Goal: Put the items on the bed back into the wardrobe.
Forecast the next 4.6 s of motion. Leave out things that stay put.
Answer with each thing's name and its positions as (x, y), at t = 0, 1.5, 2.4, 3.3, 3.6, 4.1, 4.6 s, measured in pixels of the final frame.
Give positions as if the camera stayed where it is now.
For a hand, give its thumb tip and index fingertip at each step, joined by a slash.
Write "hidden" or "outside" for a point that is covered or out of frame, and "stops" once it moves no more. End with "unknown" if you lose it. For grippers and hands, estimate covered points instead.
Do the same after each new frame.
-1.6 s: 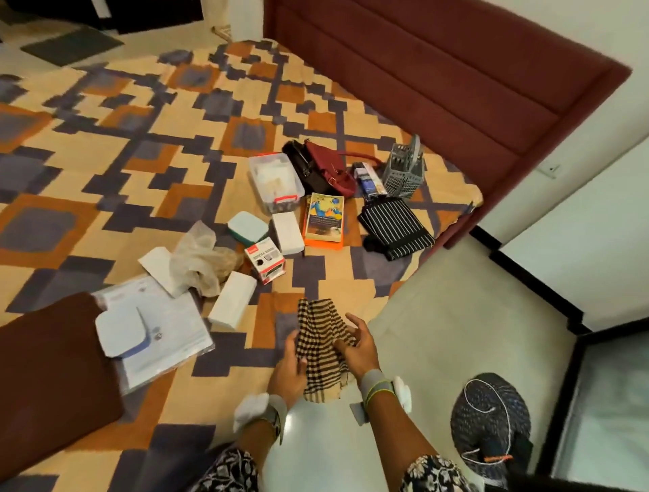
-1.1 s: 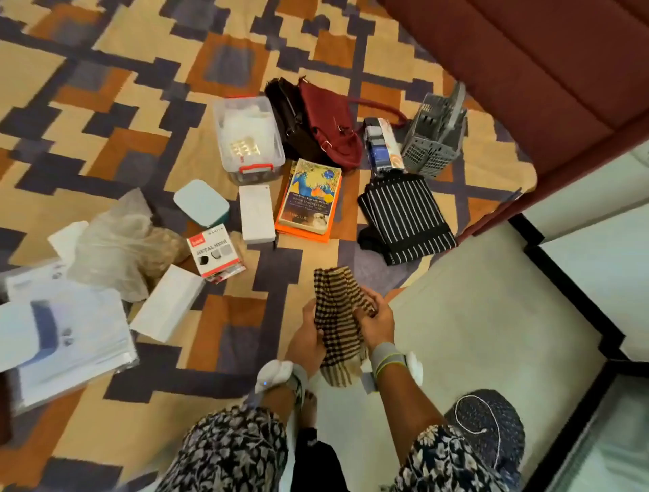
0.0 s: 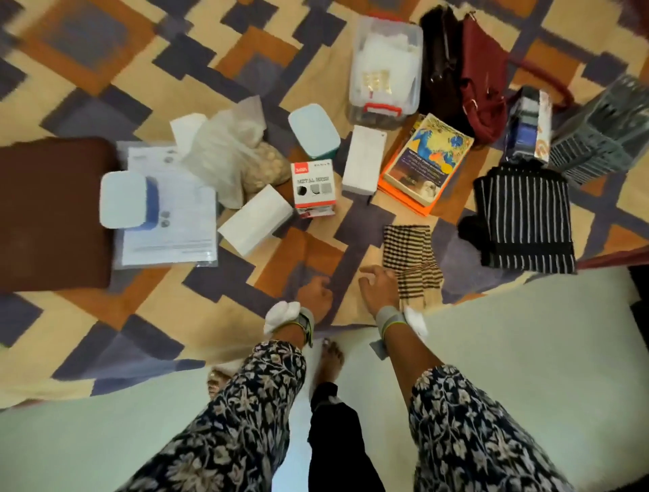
folded brown cloth: (53, 213) (23, 219) (8, 229) outside hidden hidden hidden
left hand: (316, 294)/(317, 285) outside outside outside unknown
right hand: (352, 280)/(352, 272) (35, 235)/(87, 217) outside/(43, 207) outside unknown

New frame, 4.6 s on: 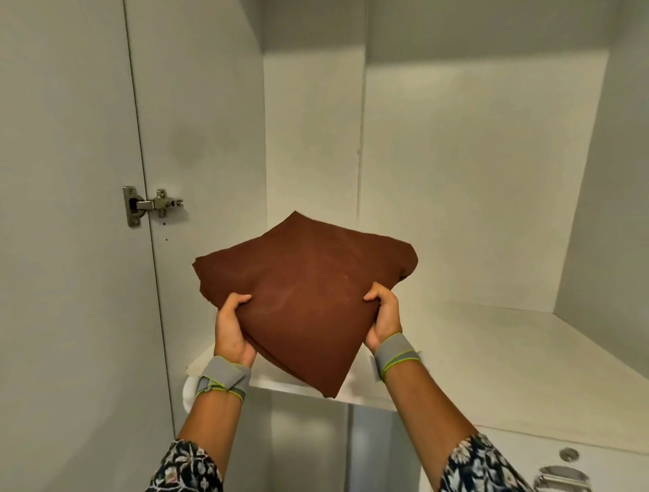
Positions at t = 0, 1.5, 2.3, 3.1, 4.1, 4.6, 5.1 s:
folded brown cloth: (307, 294) (293, 313) (294, 313) (288, 311) hidden hidden hidden
left hand: (251, 300)/(254, 286) (282, 306)/(268, 302) (287, 304)/(272, 294) (287, 350)/(269, 339) outside unknown
right hand: (358, 302)/(355, 290) (323, 301)/(332, 289) (315, 303)/(323, 293) (312, 354)/(316, 336) outside unknown

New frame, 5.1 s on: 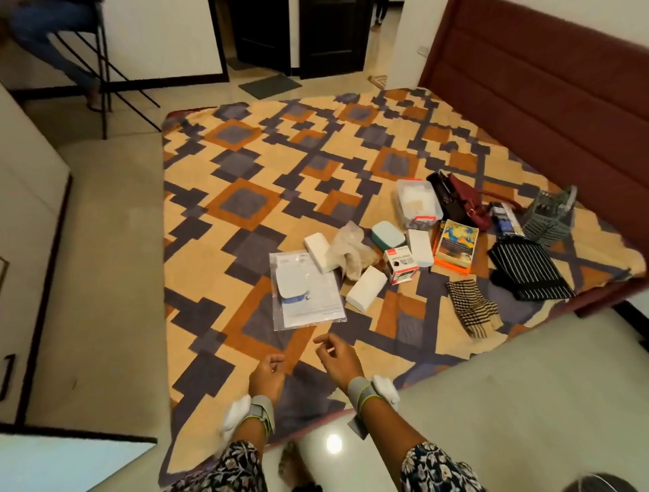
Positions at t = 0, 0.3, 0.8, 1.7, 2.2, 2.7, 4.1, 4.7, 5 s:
blue container with white lid: (293, 282) (293, 282) (293, 282) (300, 271) (316, 271) (303, 278) hidden hidden hidden
teal container with white lid: (387, 235) (387, 235) (387, 235) (386, 232) (390, 232) (363, 242) hidden hidden hidden
left hand: (284, 366)/(286, 364) (304, 317)/(303, 326) (293, 285)/(287, 293) (306, 277)/(303, 288) (315, 276)/(318, 279) (296, 281)/(291, 286) unknown
right hand: (319, 349)/(313, 346) (343, 307)/(340, 305) (361, 268)/(359, 268) (382, 243)/(400, 228) (385, 242)/(405, 231) (354, 257)/(377, 240) unknown

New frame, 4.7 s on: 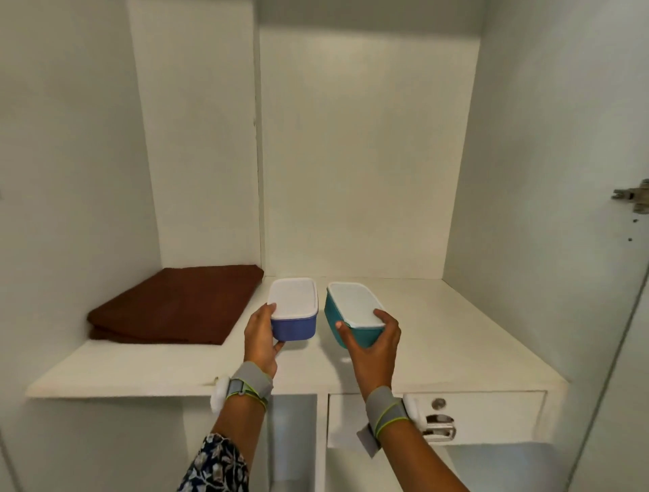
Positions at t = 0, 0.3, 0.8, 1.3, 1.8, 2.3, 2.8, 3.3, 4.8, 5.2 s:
blue container with white lid: (293, 307) (282, 299) (277, 280) (278, 272) (278, 269) (277, 270) (276, 272) (276, 272) hidden hidden
teal container with white lid: (354, 312) (323, 295) (308, 277) (308, 272) (307, 270) (307, 271) (305, 273) (305, 273) hidden hidden
left hand: (274, 306)/(275, 303) (267, 296)/(267, 293) (264, 276)/(263, 280) (276, 283)/(263, 276) (275, 278)/(271, 281) (274, 276)/(271, 282) (273, 283)/(271, 294) (280, 308)/(283, 310) unknown
right hand: (338, 326)/(372, 308) (311, 302)/(339, 291) (295, 283)/(319, 272) (307, 284)/(324, 268) (312, 279)/(322, 270) (310, 282)/(321, 272) (310, 282)/(318, 278) (309, 304)/(308, 305) unknown

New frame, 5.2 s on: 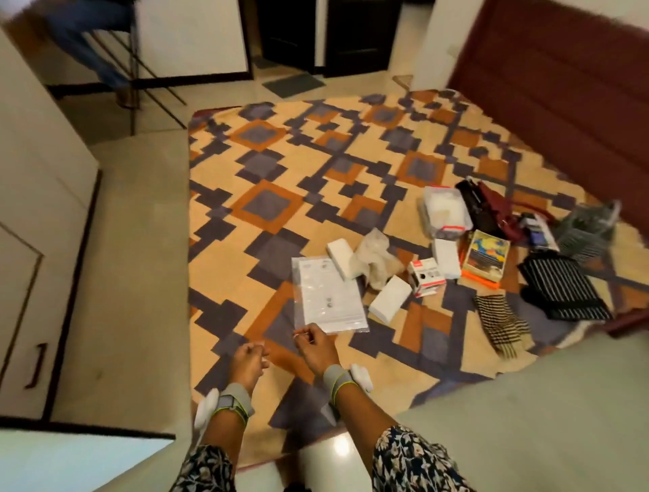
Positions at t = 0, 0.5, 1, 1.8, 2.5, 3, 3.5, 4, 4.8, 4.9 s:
white rectangular box: (344, 259) (344, 259) (344, 259) (339, 255) (337, 276) (315, 290) (148, 376) outside hidden hidden
white rectangular box: (390, 298) (390, 298) (390, 298) (388, 300) (392, 309) (368, 305) (235, 352) outside hidden hidden
left hand: (265, 343)/(271, 342) (333, 307)/(333, 308) (352, 271)/(346, 277) (356, 265)/(341, 275) (346, 277)/(341, 287) (322, 292)/(315, 303) (133, 399)/(139, 399) outside unknown
right hand: (303, 334)/(302, 334) (381, 299)/(387, 301) (391, 279)/(404, 284) (388, 285)/(405, 300) (395, 287)/(408, 305) (368, 295)/(382, 298) (225, 354)/(247, 333) outside unknown

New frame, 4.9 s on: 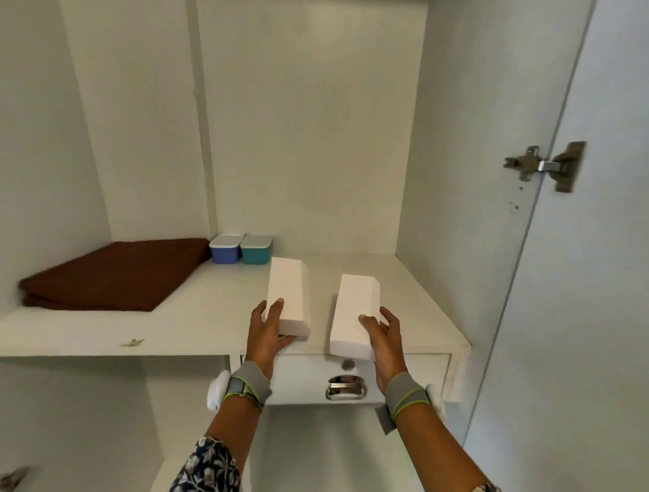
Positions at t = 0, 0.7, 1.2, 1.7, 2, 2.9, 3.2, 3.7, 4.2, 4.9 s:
white rectangular box: (290, 296) (278, 267) (279, 258) (279, 254) (279, 254) (281, 254) (280, 257) (280, 257) (280, 257) hidden
white rectangular box: (355, 315) (315, 273) (305, 262) (303, 258) (303, 258) (303, 255) (306, 257) (306, 257) (306, 257) hidden
left hand: (279, 304)/(270, 302) (275, 263)/(264, 267) (290, 266)/(264, 256) (288, 263)/(266, 254) (287, 262)/(269, 256) (275, 254)/(271, 261) (276, 268)/(274, 272) (279, 297)/(280, 297) (278, 341)/(283, 335) outside
right hand: (361, 321)/(377, 309) (313, 265)/(329, 264) (306, 254)/(315, 253) (306, 263)/(310, 253) (308, 265)/(310, 254) (303, 260)/(307, 251) (297, 255)/(299, 247) (286, 285)/(284, 280) (298, 341)/(290, 331) outside

